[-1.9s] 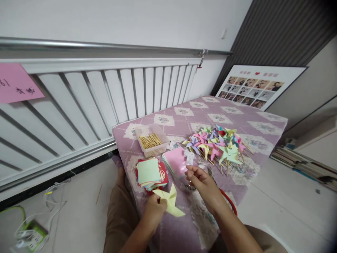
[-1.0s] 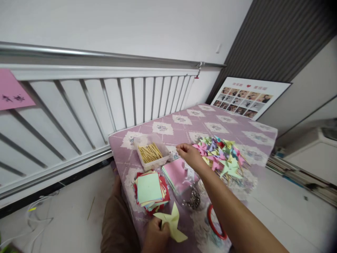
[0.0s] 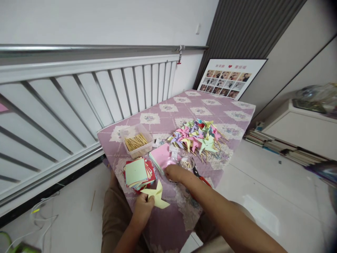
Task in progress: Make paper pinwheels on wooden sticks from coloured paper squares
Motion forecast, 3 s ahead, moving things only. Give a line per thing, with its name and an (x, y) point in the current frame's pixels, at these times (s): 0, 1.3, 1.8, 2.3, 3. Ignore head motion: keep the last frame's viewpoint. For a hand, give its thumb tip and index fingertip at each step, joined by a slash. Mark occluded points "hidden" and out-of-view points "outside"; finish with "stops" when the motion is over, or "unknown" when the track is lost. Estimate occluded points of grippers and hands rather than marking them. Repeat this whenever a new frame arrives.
yellow paper pinwheel: (156, 195) (168, 192) (171, 191) (171, 193) (173, 197)
left hand: (154, 196)/(154, 199) (163, 195)/(164, 201) (168, 198)/(167, 207) (170, 199)/(168, 208) (171, 204)/(173, 206)
right hand: (162, 171)/(163, 169) (176, 201)/(174, 206) (176, 200)/(174, 204) (179, 203)/(177, 208) (178, 204)/(180, 210)

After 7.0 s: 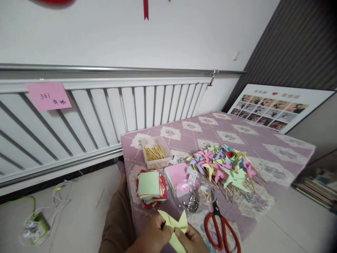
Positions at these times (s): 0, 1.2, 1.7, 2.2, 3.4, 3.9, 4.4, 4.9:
yellow paper pinwheel: (175, 228) (171, 218) (171, 218) (171, 219) (186, 227) (181, 232) (178, 227) (177, 226)
wooden stick: hidden hidden hidden (159, 150) (192, 221) (186, 226) (183, 223) (182, 223)
left hand: (169, 227)/(173, 226) (166, 220)/(168, 221) unknown
right hand: (174, 226)/(170, 228) (156, 152)/(156, 155) (152, 156)/(153, 154) (160, 150)/(158, 152) (201, 232)/(198, 242) (195, 235)/(195, 250) (192, 235)/(191, 247) (191, 232)/(191, 246)

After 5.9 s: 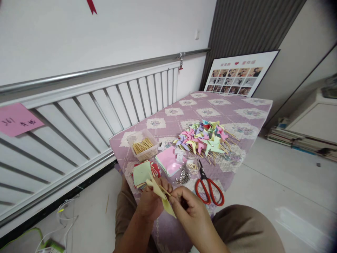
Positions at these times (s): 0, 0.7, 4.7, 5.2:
yellow paper pinwheel: (162, 195) (165, 193) (224, 129) (224, 129)
wooden stick: (166, 192) hidden (234, 141) (239, 140)
right hand: (172, 196)/(173, 205) (172, 197)/(174, 205) (239, 142)/(236, 144) (246, 144)/(247, 144)

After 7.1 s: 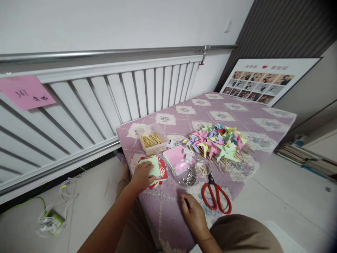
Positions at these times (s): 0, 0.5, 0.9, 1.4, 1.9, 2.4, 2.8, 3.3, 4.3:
light green paper square: (153, 166) (153, 166) (153, 166) (153, 166) (153, 166) (153, 166) (153, 166) (153, 166) (147, 162)
left hand: (154, 177)/(155, 167) (154, 178)/(154, 168) (153, 177)/(154, 167) (153, 176)/(154, 168) (153, 176)/(154, 168) (152, 176)/(154, 168) (152, 177)/(153, 165) (152, 175)/(154, 166) (148, 161)/(151, 162)

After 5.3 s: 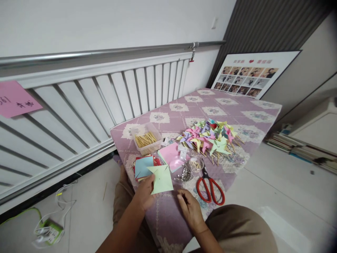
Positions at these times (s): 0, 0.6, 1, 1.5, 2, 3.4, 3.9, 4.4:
light green paper square: (161, 179) (168, 191) (173, 196) (174, 194) (173, 194) (174, 188) (171, 189) (169, 186)
left hand: (156, 174)/(160, 172) (164, 184)/(167, 184) (170, 190)/(174, 190) (167, 189)/(172, 189) (168, 189)/(172, 190) (172, 193)/(172, 187) (170, 189)/(170, 183) (169, 186)/(169, 182)
right hand: (179, 195)/(177, 194) (181, 195)/(179, 197) (181, 195)/(181, 201) (182, 194)/(184, 202) (182, 194)/(184, 202) (184, 193)/(182, 198) (182, 194)/(182, 199) (177, 201)/(174, 192)

